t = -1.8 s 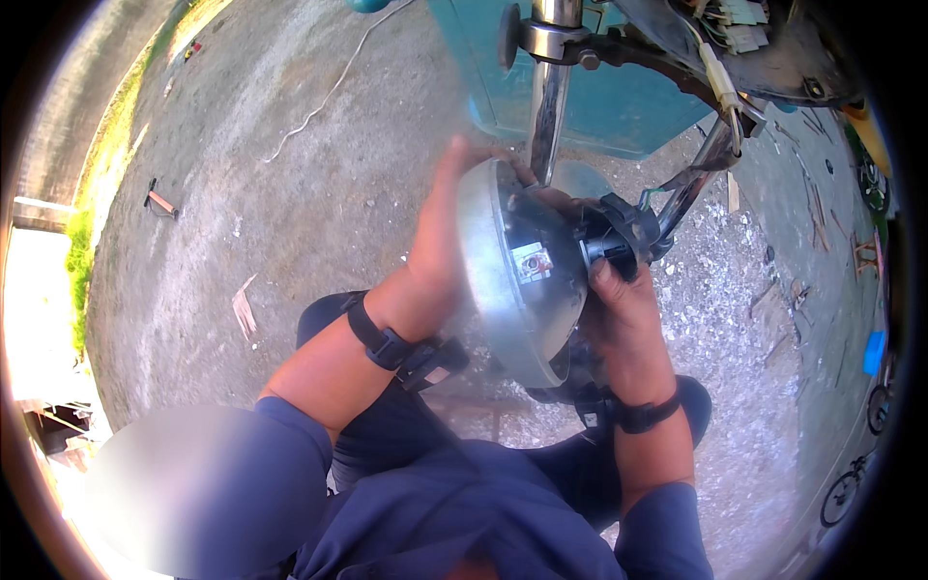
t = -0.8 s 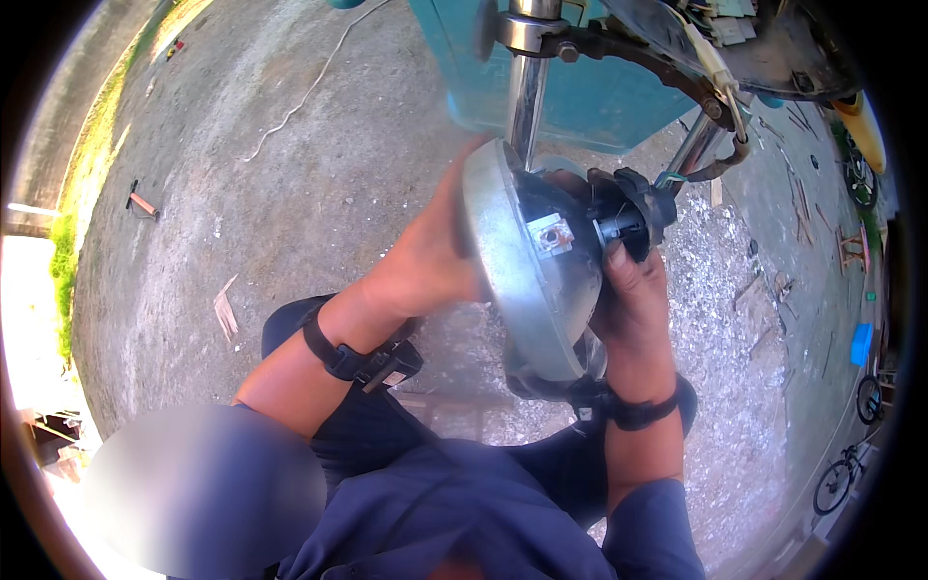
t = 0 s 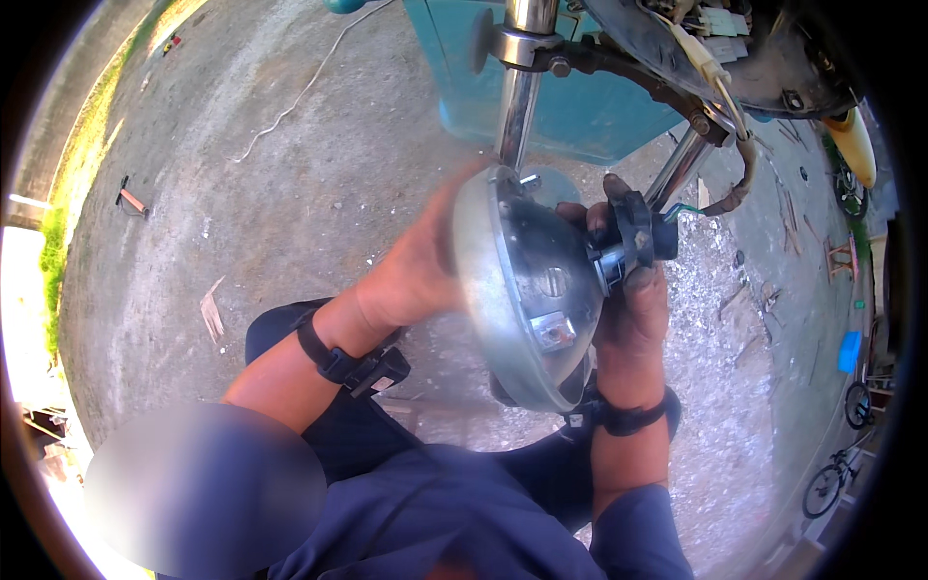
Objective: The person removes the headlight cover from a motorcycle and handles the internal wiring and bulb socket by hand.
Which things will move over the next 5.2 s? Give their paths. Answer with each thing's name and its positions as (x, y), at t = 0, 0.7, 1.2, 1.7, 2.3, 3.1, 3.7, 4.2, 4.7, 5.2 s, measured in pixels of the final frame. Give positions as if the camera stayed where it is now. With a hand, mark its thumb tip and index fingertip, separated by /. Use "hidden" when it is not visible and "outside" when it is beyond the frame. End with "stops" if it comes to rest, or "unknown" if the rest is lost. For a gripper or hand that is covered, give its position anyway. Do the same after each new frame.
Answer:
round headlight lens and reflector unit: (525, 287) (544, 315) (543, 321) (524, 322) (521, 325) (517, 318) (506, 323) (507, 328) stops
black wired bulb socket with rubber boot: (639, 236) (632, 238) (613, 233) (594, 240) (596, 245) (590, 246) (573, 241) (571, 245) (572, 248) (579, 245)
left hand: (516, 305)/(495, 162) (497, 337)/(500, 182) (483, 345)/(503, 250) (473, 348)/(487, 280) (472, 351)/(489, 284) (461, 340)/(485, 256) (458, 356)/(480, 286) (461, 356)/(488, 298) (454, 364)/(478, 296) (452, 352)/(479, 278)
right hand: (650, 279)/(597, 180) (657, 272)/(585, 217) (649, 258)/(570, 195) (632, 249)/(582, 201) (636, 258)/(585, 197) (628, 264)/(591, 196) (600, 262)/(572, 193) (604, 266)/(570, 192) (618, 268)/(569, 190) (627, 256)/(573, 190)

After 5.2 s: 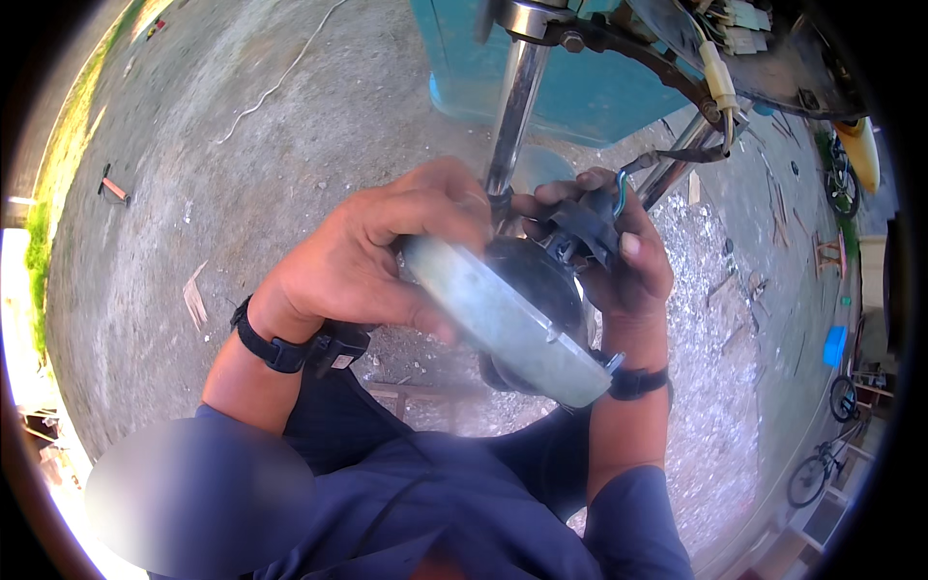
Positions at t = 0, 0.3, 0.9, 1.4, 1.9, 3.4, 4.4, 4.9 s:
round headlight lens and reflector unit: (510, 316) (509, 316) (512, 310) (507, 311) (503, 309) (500, 300) (476, 288) (460, 308)
black wired bulb socket with rubber boot: (583, 228) (585, 225) (589, 219) (582, 223) (578, 222) (569, 218) (568, 222) (559, 234)
left hand: (448, 341)/(479, 261) (447, 345)/(470, 259) (454, 324)/(446, 245) (456, 301)/(439, 249) (452, 304)/(435, 251) (438, 330)/(437, 232) (353, 244)/(415, 147) (344, 268)/(417, 170)
right hand: (633, 241)/(576, 170) (635, 238)/(578, 171) (647, 233)/(593, 167) (638, 233)/(584, 163) (632, 227)/(578, 166) (596, 227)/(564, 177) (609, 253)/(566, 167) (575, 285)/(561, 198)

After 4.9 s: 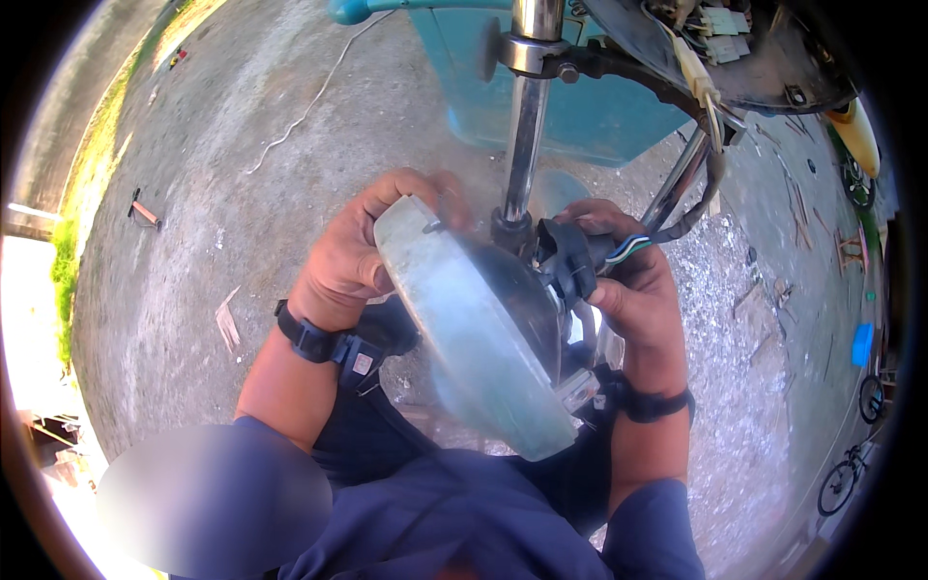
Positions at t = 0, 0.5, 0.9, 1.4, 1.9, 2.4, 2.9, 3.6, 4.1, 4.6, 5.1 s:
round headlight lens and reflector unit: (478, 328) (468, 320) (462, 323) (484, 308) (480, 311) (487, 313) (508, 321) (517, 323) (510, 328) (501, 322) (508, 320)
black wired bulb socket with rubber boot: (571, 257) (566, 267) (566, 278) (564, 249) (564, 260) (577, 255) (566, 233) (568, 239) (568, 244) (573, 245) (592, 236)
left hand: (374, 292)/(437, 203) (369, 261)/(442, 189) (367, 255)/(442, 183) (396, 238)/(431, 192) (372, 262)/(437, 181) (378, 253)/(445, 185) (457, 335)/(462, 291) (474, 341)/(495, 301) (466, 352)/(488, 295) (447, 351)/(460, 274) (441, 341)/(473, 252)
right hand: (587, 304)/(573, 222) (585, 307)/(556, 225) (582, 312)/(546, 234) (574, 288)/(561, 220) (569, 311)/(557, 223) (579, 313)/(570, 214) (629, 254)/(568, 184) (597, 223)/(568, 197) (607, 226)/(568, 199) (611, 220)/(565, 196) (634, 221)/(597, 184)

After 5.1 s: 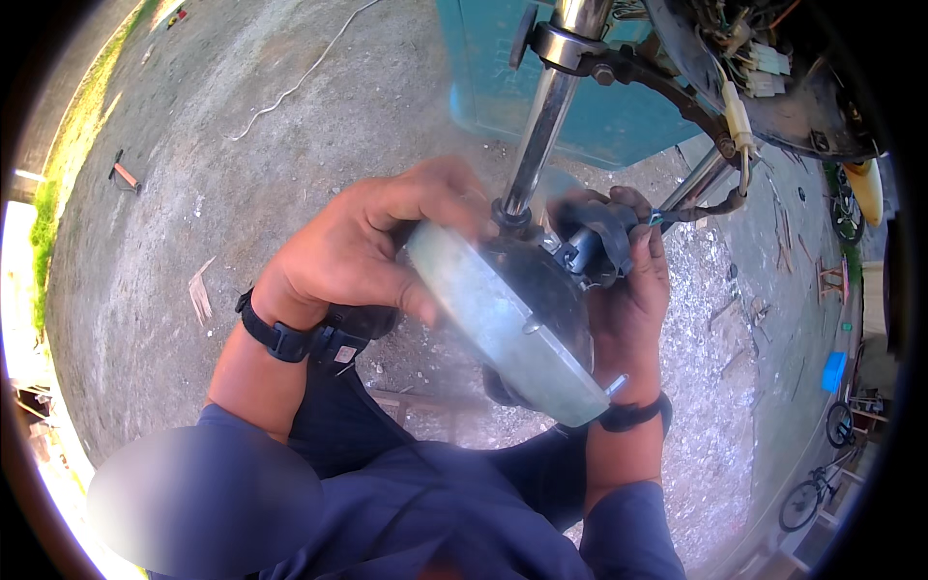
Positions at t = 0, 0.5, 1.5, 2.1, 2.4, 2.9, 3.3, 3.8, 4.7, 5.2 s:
round headlight lens and reflector unit: (510, 319) (512, 309) (511, 301) (507, 310) (508, 312) (506, 313) (505, 313) (508, 313) (498, 315) (493, 304)
black wired bulb socket with rubber boot: (597, 239) (586, 230) (581, 224) (577, 242) (575, 245) (574, 244) (576, 244) (580, 244) (568, 249) (569, 248)
left hand: (438, 336)/(479, 244) (451, 322)/(457, 246) (447, 330)/(471, 241) (451, 336)/(479, 248) (455, 340)/(483, 253) (453, 341)/(482, 255) (451, 341)/(481, 255) (453, 341)/(481, 255) (448, 342)/(477, 257) (426, 303)/(447, 221)
right hand: (644, 231)/(607, 188) (634, 234)/(593, 184) (612, 249)/(600, 189) (613, 258)/(587, 189) (594, 263)/(581, 197) (593, 263)/(581, 201) (594, 266)/(579, 205) (599, 263)/(586, 207) (581, 274)/(571, 208) (600, 266)/(584, 194)

